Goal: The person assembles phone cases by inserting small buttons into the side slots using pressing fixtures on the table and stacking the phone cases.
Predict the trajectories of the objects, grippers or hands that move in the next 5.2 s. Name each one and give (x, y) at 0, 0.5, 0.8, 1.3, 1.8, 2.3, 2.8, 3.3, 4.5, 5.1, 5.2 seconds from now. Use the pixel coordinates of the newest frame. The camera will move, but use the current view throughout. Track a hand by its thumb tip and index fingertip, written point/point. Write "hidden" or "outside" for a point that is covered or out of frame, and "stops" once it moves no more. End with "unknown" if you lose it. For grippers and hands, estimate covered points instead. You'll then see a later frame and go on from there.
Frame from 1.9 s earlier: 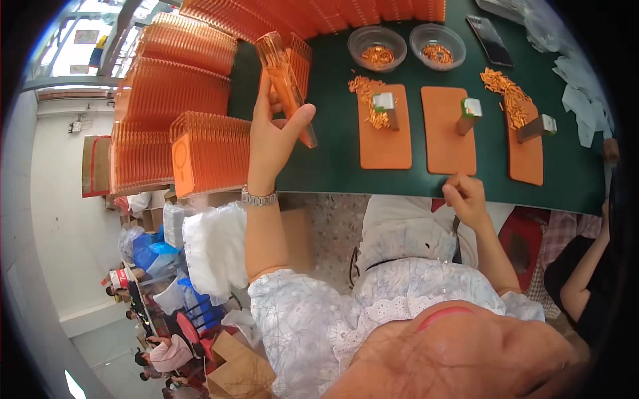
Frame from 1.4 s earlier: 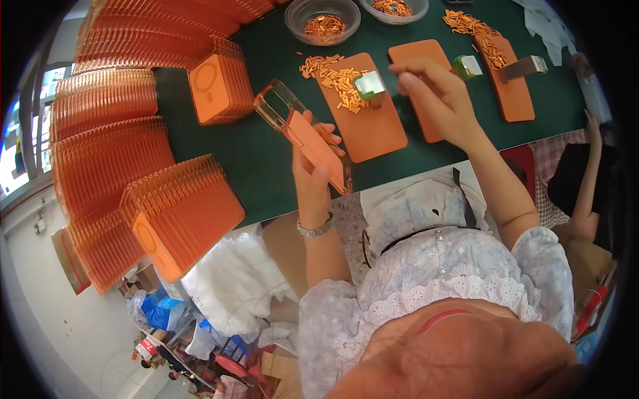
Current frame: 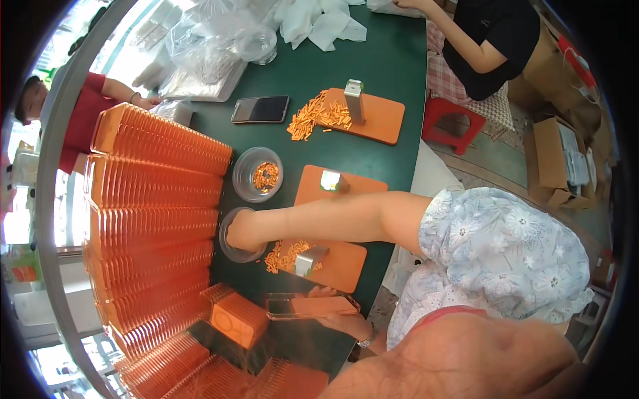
orange translucent phone case: (312, 306) (313, 314) (315, 298) (314, 300) (312, 305) (315, 306) (327, 293) (327, 286) (325, 274) (313, 299) (315, 298)
short orange button: hidden hidden (276, 257) hidden hidden hidden hidden hidden hidden (303, 260) (303, 260)
left hand: (324, 318)/(298, 296) (312, 322)/(302, 305) (326, 296)/(300, 290) (332, 306)/(305, 291) (324, 320)/(298, 298) (313, 309)/(308, 292) (354, 299)/(324, 280) (352, 294)/(318, 275) (344, 278)/(338, 258) (336, 305)/(305, 287) (336, 302)/(305, 286)
right hand: (254, 246)/(249, 242) (254, 262)/(244, 256) (279, 259)/(281, 258) (305, 267)/(302, 264) (298, 274)/(301, 271) (292, 258)/(291, 256) (286, 270)/(291, 258) (292, 278)/(297, 265) (281, 262)/(275, 268) (286, 227)/(284, 228) (292, 229)/(289, 229)

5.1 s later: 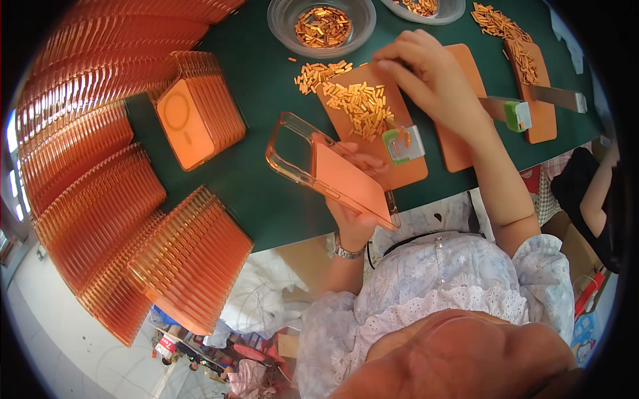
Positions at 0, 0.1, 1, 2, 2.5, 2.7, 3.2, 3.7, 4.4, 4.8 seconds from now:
orange translucent phone case: (333, 172) (336, 171) (337, 173) (334, 168) (358, 163) (376, 160) (390, 155) (378, 145) (456, 153) (456, 139)
short orange button: hidden hidden (376, 66) (385, 69) (398, 120) hidden hidden hidden hidden hidden
left hand: (375, 221)/(322, 139) (378, 218)/(322, 138) (377, 218)/(324, 140) (368, 196)/(324, 136) (396, 200)/(366, 141) (403, 200)/(367, 131) (412, 183)/(370, 120) (401, 171)/(356, 118) (499, 221)/(453, 124) (492, 195)/(455, 124)
right hand: (388, 64)/(381, 60) (387, 70)/(381, 66) (393, 73)/(386, 66) (396, 78)/(392, 77) (390, 134)/(396, 127) (389, 129)/(394, 127) (370, 110)/(380, 120) (384, 94)/(376, 107) (511, 116)/(507, 99) (510, 115)/(515, 115)

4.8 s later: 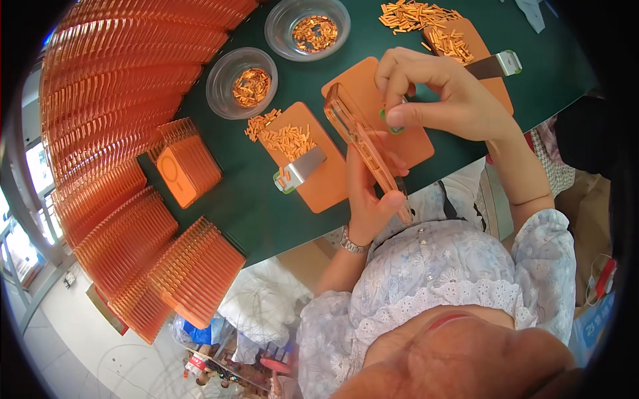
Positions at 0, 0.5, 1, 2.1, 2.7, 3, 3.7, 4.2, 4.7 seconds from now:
orange translucent phone case: (367, 152) (372, 160) (398, 152) (473, 210) (426, 174) (426, 170) (423, 170) (424, 173) (415, 172)
long orange button: hidden hidden hidden hidden hidden hidden (420, 64) (454, 85) (495, 118)
left hand: (400, 197)/(378, 136) (403, 198)/(378, 137) (426, 184)/(384, 130) (456, 243)/(485, 195) (451, 228)/(429, 156) (447, 225)/(431, 158) (447, 225)/(427, 150) (447, 229)/(428, 154) (442, 228)/(418, 149)
right hand: (396, 116)/(406, 113) (389, 121)/(401, 115) (374, 101)/(407, 99) (539, 190)/(487, 151) (425, 66)/(426, 58) (425, 55)/(429, 53) (431, 72)/(433, 65) (424, 82)/(425, 77) (506, 125)/(492, 112)

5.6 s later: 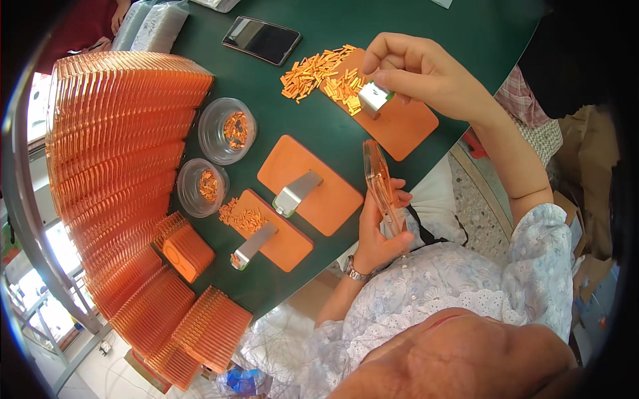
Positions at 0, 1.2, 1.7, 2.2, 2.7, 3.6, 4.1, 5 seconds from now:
orange translucent phone case: (381, 192) (393, 113) (414, 103) (392, 217) (170, 356) (196, 351) stops
left hand: (413, 237)/(392, 178) (418, 114)/(411, 108) (399, 125)/(407, 108) (377, 260)/(357, 231) (200, 359)/(188, 366) (197, 348)/(179, 361) (178, 225)/(156, 228) (178, 255)/(163, 264)
right hand: (376, 80)/(370, 79) (328, 70)/(341, 82) (370, 29)/(373, 50) (389, 167)/(390, 166) (318, 266)/(279, 257) (400, 220)/(387, 219) (470, 66)/(460, 77) (335, 72)/(340, 69)

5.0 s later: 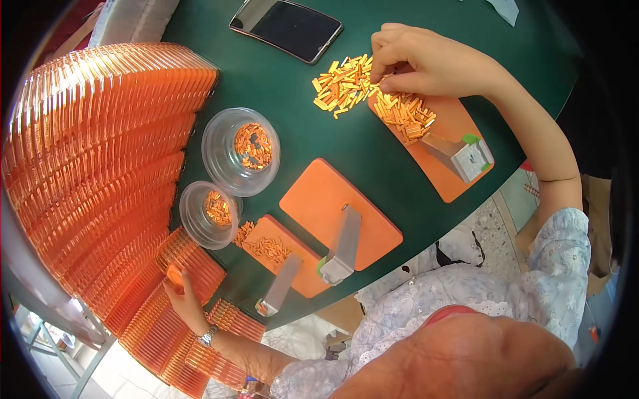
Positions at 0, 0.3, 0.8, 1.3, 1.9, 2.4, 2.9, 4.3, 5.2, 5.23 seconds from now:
orange translucent phone case: (176, 276) (172, 292) (329, 306) (396, 267) (419, 247) (424, 239) (453, 219) (450, 137) (429, 278) (422, 274)
long orange button: hidden hidden (559, 171) (557, 195) (480, 127) hidden hidden hidden hidden hidden
left hand: (184, 272)/(168, 278) (177, 287)/(157, 294) (333, 355)/(329, 289) (399, 320)/(403, 251) (419, 303)/(424, 229) (427, 294)/(433, 224) (454, 245)/(479, 203) (497, 190)/(478, 155) (402, 309)/(404, 273) (406, 312)/(393, 270)
right hand: (385, 82)/(390, 78) (385, 76)/(389, 72) (561, 152)/(563, 158) (569, 186)/(572, 201) (482, 125)/(488, 124) (466, 142)/(463, 129) (532, 135)/(499, 147) (363, 73)/(421, 94) (402, 299)/(419, 277) (395, 298)/(413, 278)

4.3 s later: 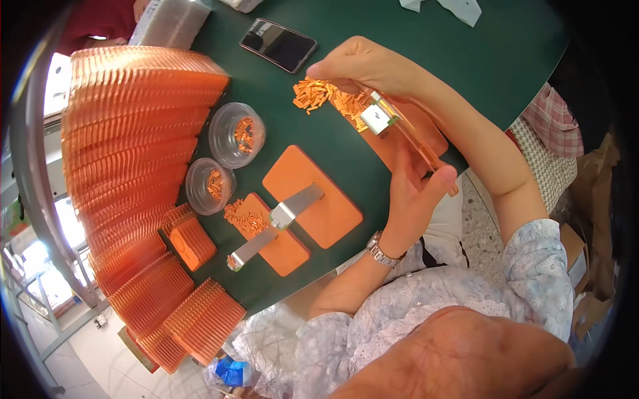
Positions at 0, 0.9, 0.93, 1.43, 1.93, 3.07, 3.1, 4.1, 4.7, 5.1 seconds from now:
orange translucent phone case: (402, 125) (370, 278) (364, 273) (333, 238) (340, 247) (320, 242) (320, 243) (317, 246) (307, 246) (304, 238)
short orange button: hidden hidden hidden hidden hidden (263, 189) (276, 196) (280, 204) hidden hidden
left hand: (443, 164)/(432, 140) (352, 280)/(357, 245) (357, 285)/(347, 242) (376, 271)/(319, 221) (362, 294)/(349, 237) (349, 289)/(328, 226) (350, 289)/(329, 227) (346, 290)/(319, 222) (328, 288)/(314, 220) (318, 276)/(315, 213)
right hand: (307, 71)/(359, 84) (336, 249)/(361, 239) (329, 248)/(355, 240) (215, 157)/(224, 147) (266, 140)/(254, 136) (269, 191)/(271, 186) (280, 197)/(282, 192) (277, 207)/(294, 199) (276, 216)/(281, 201) (273, 216)/(287, 200)

